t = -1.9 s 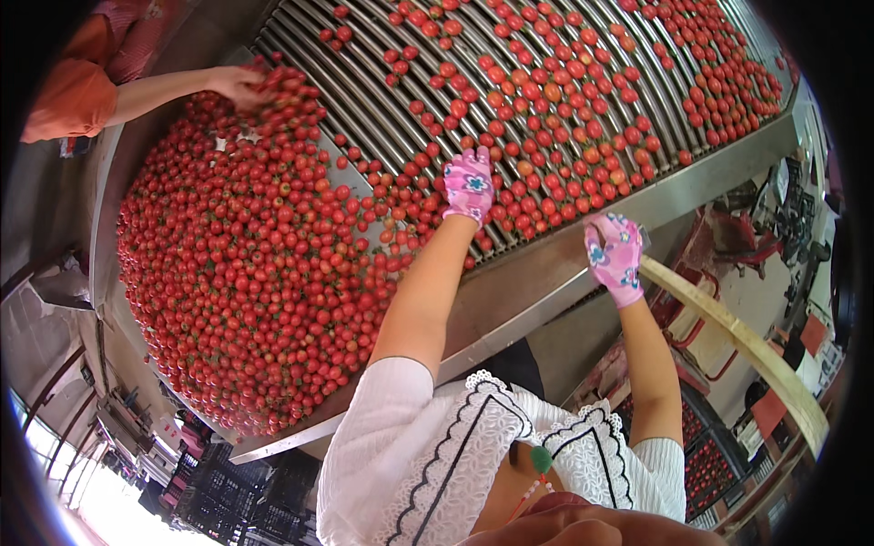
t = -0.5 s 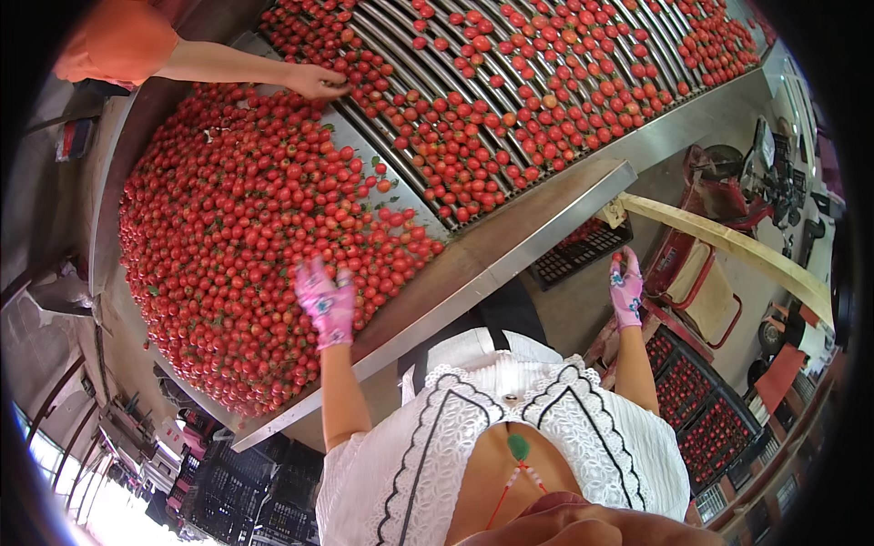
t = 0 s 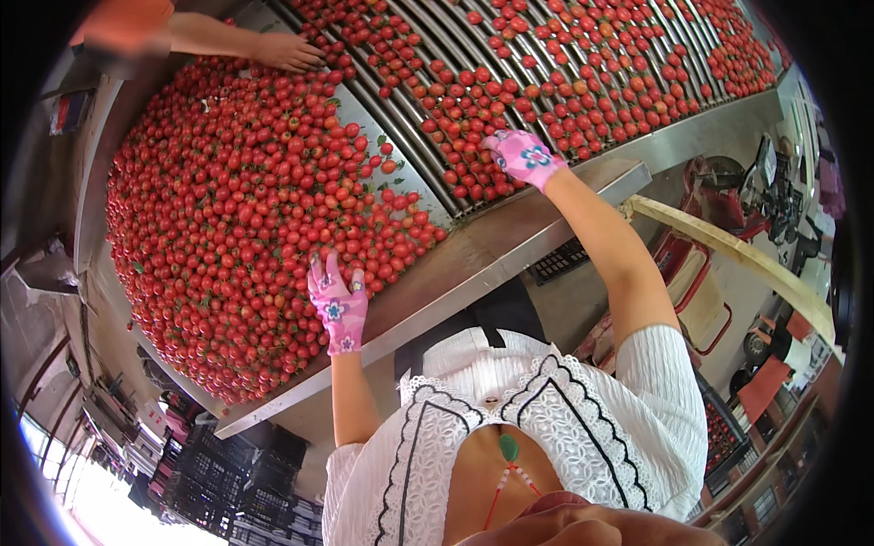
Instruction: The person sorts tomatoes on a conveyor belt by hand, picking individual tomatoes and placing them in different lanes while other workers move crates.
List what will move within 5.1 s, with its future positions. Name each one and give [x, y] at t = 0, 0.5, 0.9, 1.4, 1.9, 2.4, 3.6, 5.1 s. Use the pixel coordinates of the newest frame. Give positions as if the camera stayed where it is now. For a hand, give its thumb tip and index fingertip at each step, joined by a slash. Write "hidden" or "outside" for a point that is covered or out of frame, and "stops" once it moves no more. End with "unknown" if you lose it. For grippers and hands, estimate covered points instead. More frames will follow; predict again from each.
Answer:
left hand: [356, 273]/[329, 252] [340, 301]/[311, 283] [384, 254]/[361, 232] [472, 170]/[457, 148] [484, 111]/[464, 95] [481, 124]/[493, 109] [428, 212]/[441, 203] [412, 195]/[443, 194]
right hand: [499, 156]/[490, 148] [509, 145]/[512, 141] [538, 158]/[538, 151] [611, 247]/[609, 238] [590, 174]/[591, 167] [589, 173]/[588, 167] [579, 152]/[580, 151] [571, 176]/[572, 173]

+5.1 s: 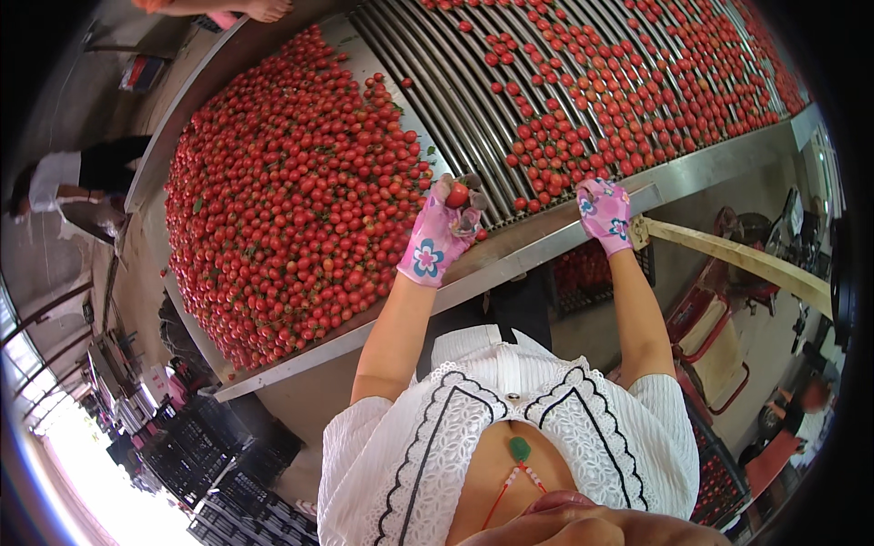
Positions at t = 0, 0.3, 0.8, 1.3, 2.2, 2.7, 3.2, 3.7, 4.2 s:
red tomato: [457, 195] [476, 205] hidden hidden hidden hidden hidden hidden hidden
left hand: [444, 175]/[469, 180] [468, 186]/[479, 183] [507, 179]/[505, 170] [572, 140]/[576, 131] [340, 250]/[328, 241] [325, 285]/[296, 281] [406, 219]/[383, 213] [374, 182]/[350, 173] [384, 181]/[359, 166]
right hand: [582, 190]/[583, 189] [576, 190]/[578, 190] [593, 196]/[595, 193] [598, 192]/[599, 186] [626, 264]/[633, 248] [602, 164]/[607, 142] [578, 179]/[575, 158] [577, 205]/[576, 201] [576, 206]/[574, 200]

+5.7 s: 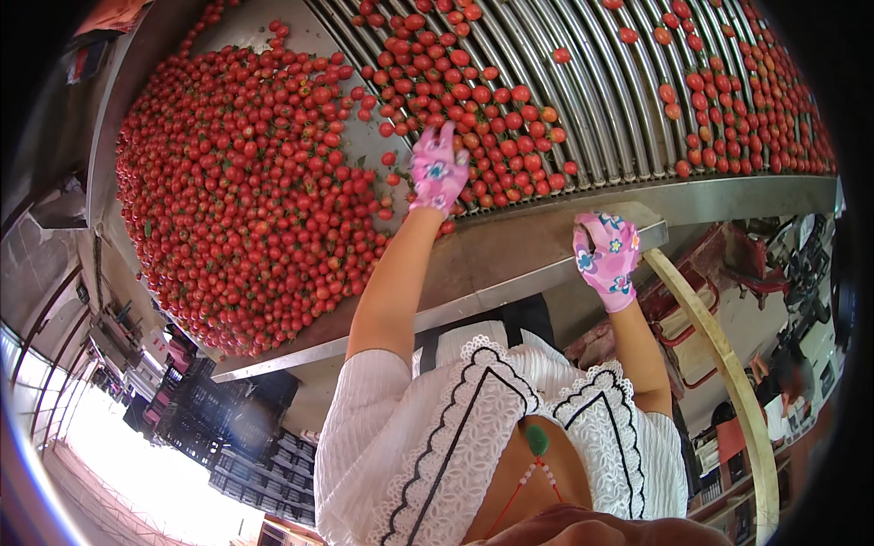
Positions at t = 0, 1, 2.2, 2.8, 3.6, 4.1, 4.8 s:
left hand: [461, 150]/[447, 124] [436, 82]/[421, 45] [439, 200]/[443, 182] [484, 199]/[483, 182] [456, 157]/[446, 143] [497, 238]/[489, 202] [310, 246]/[292, 231]
right hand: [581, 229]/[582, 220] [577, 240]/[578, 227] [577, 229]/[579, 222] [578, 230]/[580, 222] [545, 236]/[542, 212] [502, 257]/[492, 213] [605, 323]/[622, 299]

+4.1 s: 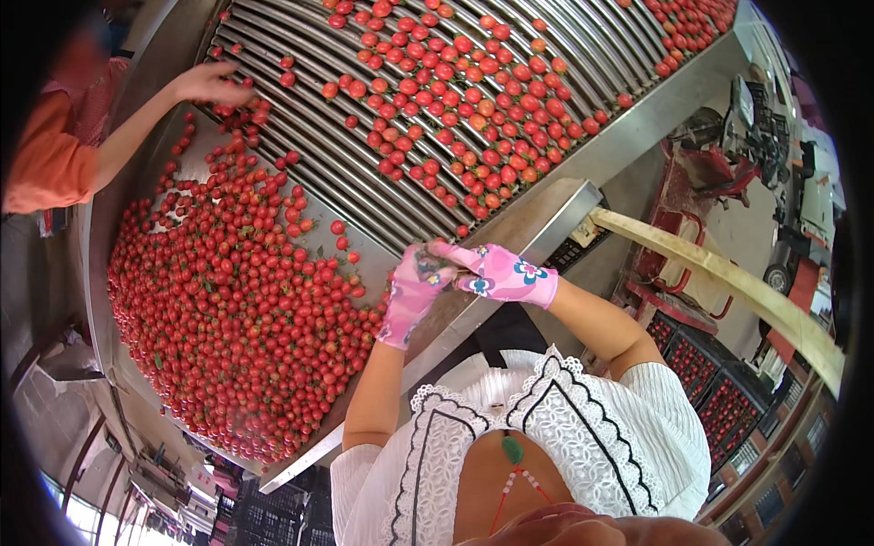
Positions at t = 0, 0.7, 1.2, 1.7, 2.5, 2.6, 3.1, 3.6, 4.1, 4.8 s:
left hand: [453, 269]/[435, 242] [302, 338]/[283, 330] [265, 405]/[259, 421] [281, 396]/[272, 400] [351, 288]/[325, 283] [351, 302]/[337, 290] [315, 401]/[296, 411] [312, 380]/[301, 385] [343, 322]/[333, 319] [319, 349]/[322, 347]
right hand: [458, 282]/[433, 249] [597, 301]/[601, 271] [557, 224]/[560, 205] [516, 186]/[515, 182] [523, 196]/[520, 188] [527, 193]/[526, 186] [531, 189]/[530, 182] [522, 193]/[521, 185] [520, 200]/[518, 192] [513, 205]/[511, 198]

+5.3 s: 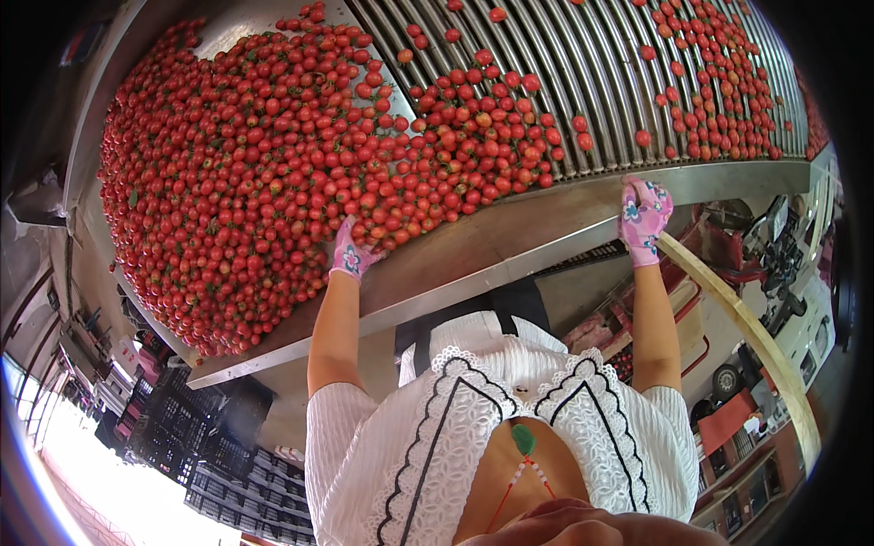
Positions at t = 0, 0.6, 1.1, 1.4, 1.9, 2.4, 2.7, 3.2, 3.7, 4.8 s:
red tomato: hidden hidden hidden hidden hidden hidden hidden [627, 178] [624, 207] hidden
left hand: [350, 215]/[362, 214] [402, 170]/[415, 173] [425, 131]/[437, 129] [418, 91]/[433, 94] [564, 142]/[561, 117] [544, 143]/[546, 123] [565, 120]/[576, 110] [627, 180]/[633, 153] [476, 64]/[463, 48] [567, 162]/[571, 143]
right hand: [629, 187]/[628, 182] [626, 190]/[623, 186] [625, 194]/[624, 188] [622, 198]/[620, 191] [621, 198]/[621, 190] [618, 199]/[620, 190] [620, 200]/[620, 191] [635, 169]/[615, 148] [621, 206]/[627, 188] [616, 195]/[623, 177]

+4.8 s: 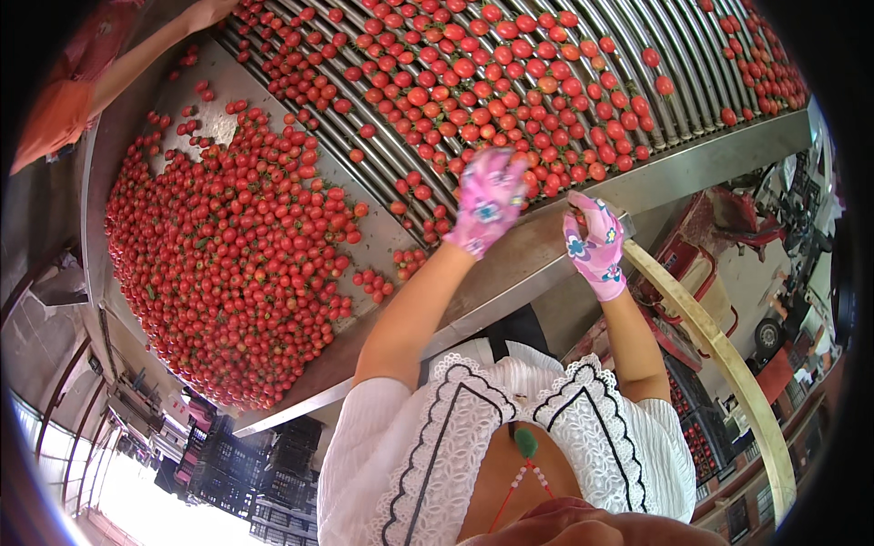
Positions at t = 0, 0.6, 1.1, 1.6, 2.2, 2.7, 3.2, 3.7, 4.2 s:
red tomato: hidden hidden [521, 195] [588, 316] hidden hidden hidden hidden hidden
left hand: [517, 187]/[516, 166] [490, 152]/[486, 136] [527, 205]/[515, 183] [589, 168]/[602, 151] [522, 200]/[534, 185] [530, 149]/[539, 125] [486, 11]/outside [514, 8]/[499, 1] [546, 243]/[558, 207]
right hand: [569, 216]/[571, 196] [567, 220]/[567, 199] [562, 223]/[558, 203] [597, 300]/[580, 294] [580, 248]/[589, 236] [562, 228]/[565, 217] [557, 230]/[561, 220] [550, 236]/[555, 221] [572, 261]/[563, 230]

